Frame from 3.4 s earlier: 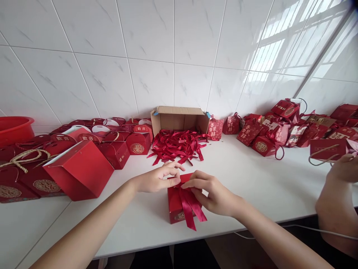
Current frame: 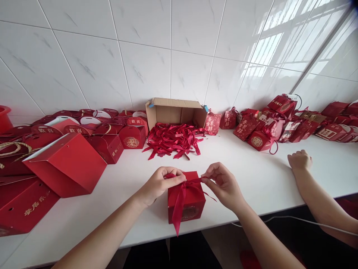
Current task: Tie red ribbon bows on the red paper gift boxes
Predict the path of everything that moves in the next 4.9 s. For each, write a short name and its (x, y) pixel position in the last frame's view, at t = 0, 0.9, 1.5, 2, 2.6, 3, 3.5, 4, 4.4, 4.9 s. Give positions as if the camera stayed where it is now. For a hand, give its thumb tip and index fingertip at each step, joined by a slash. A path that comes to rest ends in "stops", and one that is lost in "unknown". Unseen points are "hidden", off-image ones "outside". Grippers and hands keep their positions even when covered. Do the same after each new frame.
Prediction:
left hand: (187, 178)/(177, 187) (191, 186)/(187, 190) (190, 183)/(184, 185) (175, 167)/(176, 185) (169, 179)/(169, 188) (175, 175)/(169, 187) (171, 186)/(174, 175) (168, 207)/(173, 200) (175, 219)/(185, 208) (158, 206)/(166, 190)
right hand: (204, 178)/(208, 175) (209, 207)/(208, 195) (203, 218)/(193, 222) (208, 190)/(206, 177) (199, 177)/(195, 175) (185, 185)/(185, 190) (195, 187)/(189, 172) (201, 207)/(195, 198) (196, 220)/(189, 212) (213, 219)/(209, 207)

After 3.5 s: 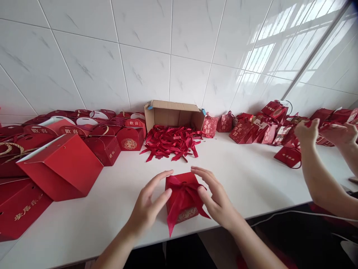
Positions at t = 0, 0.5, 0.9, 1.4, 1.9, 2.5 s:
small red gift box with ribbon bow: (183, 198) (181, 199) (183, 199) (185, 202) (193, 202) (193, 199)
left hand: (170, 187)/(173, 176) (167, 208)/(172, 202) (174, 221)/(184, 209) (158, 207)/(166, 191) (193, 186)/(195, 194) (182, 194)/(186, 204)
right hand: (194, 188)/(188, 173) (200, 208)/(194, 199) (195, 221)/(188, 213) (212, 220)/(207, 207) (184, 218)/(208, 181) (184, 215)/(212, 191)

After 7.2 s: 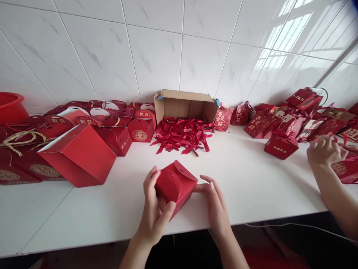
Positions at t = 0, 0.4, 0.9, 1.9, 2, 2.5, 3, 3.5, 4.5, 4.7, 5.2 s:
small red gift box without ribbon: (175, 188) (170, 166) stops
dark red handle strap: hidden hidden hidden (193, 197) (202, 194) (209, 206) (209, 212) (203, 234) (212, 237) (208, 235) (215, 229)
left hand: (170, 196)/(156, 172) (165, 185)/(148, 169) (166, 183)/(140, 168) (196, 212)/(196, 213) (194, 212)/(194, 216) (192, 229)/(197, 233) (189, 234)/(194, 237) (189, 256)/(190, 259) (182, 252)/(183, 258) (176, 246)/(181, 256) (178, 238)/(185, 236)
right hand: (208, 184)/(200, 177) (192, 166)/(189, 170) (185, 128)/(187, 125) (199, 216)/(197, 214) (199, 219)/(198, 213) (201, 235)/(202, 225) (200, 237)/(198, 228) (196, 268)/(195, 250) outside/(191, 263) outside/(190, 256) (187, 258)/(188, 245)

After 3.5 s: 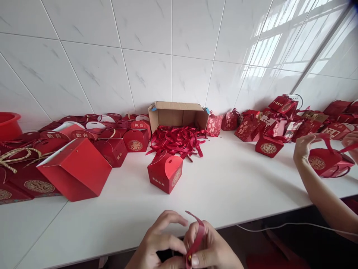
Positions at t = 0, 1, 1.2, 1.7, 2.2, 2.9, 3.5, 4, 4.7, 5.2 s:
large red folding gift bag: (76, 169) (76, 169) (76, 169) (76, 169) (76, 169) (76, 169) (78, 169) (152, 212) (177, 210) (179, 211)
dark red handle strap: (198, 235) (206, 238) (204, 237) (209, 230) (204, 230) (201, 231) (208, 245) (216, 262) (214, 242) (218, 251)
left hand: (185, 259)/(187, 261) (178, 256)/(180, 262) (173, 252)/(178, 262) (175, 242)/(181, 239) (177, 244)/(181, 245) (165, 241)/(164, 245) (77, 164)/(44, 159) (142, 221)/(136, 204) (167, 221)/(172, 219) (169, 228)/(175, 226)
right hand: (191, 268)/(190, 252) outside/(187, 263) outside/(187, 259) (183, 259)/(183, 248) (183, 260)/(184, 250) (172, 252)/(173, 248) unknown

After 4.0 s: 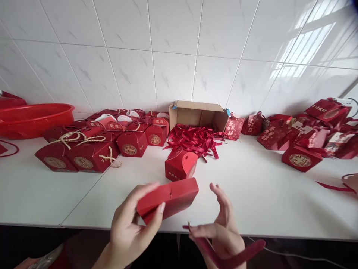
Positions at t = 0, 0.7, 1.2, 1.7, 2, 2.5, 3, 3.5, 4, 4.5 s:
large red folding gift bag: (168, 200) (190, 203) (192, 206) (195, 214) (201, 262) outside (196, 256) (204, 249) (207, 235) (199, 230)
dark red handle strap: (227, 262) (227, 241) (230, 251) (242, 232) (235, 217) (220, 223) (237, 225) (254, 240) outside outside
left hand: (159, 205)/(156, 188) (181, 210)/(187, 209) (182, 217)/(188, 216) (191, 235)/(198, 233) (172, 216)/(178, 197) (189, 198)/(190, 188) (198, 242)/(209, 247) outside/(215, 263) (194, 251)/(201, 266) (194, 252)/(199, 247)
right hand: (196, 227)/(192, 236) (195, 217)/(194, 220) (198, 221)/(196, 226) (208, 225)/(220, 213) outside/(221, 242) outside/(210, 252) (219, 254)/(224, 234) (224, 263)/(243, 254) (216, 257)/(244, 252) (214, 266)/outside

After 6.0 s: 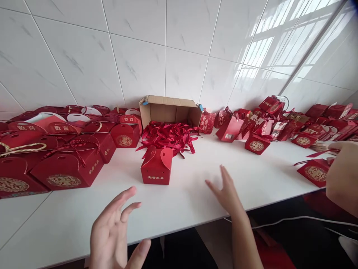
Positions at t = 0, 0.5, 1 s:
left hand: (143, 226)/(123, 195) (139, 206)/(128, 187) (156, 194)/(135, 176)
right hand: (207, 179)/(221, 165) (201, 188)/(205, 177) (170, 193)/(186, 170)

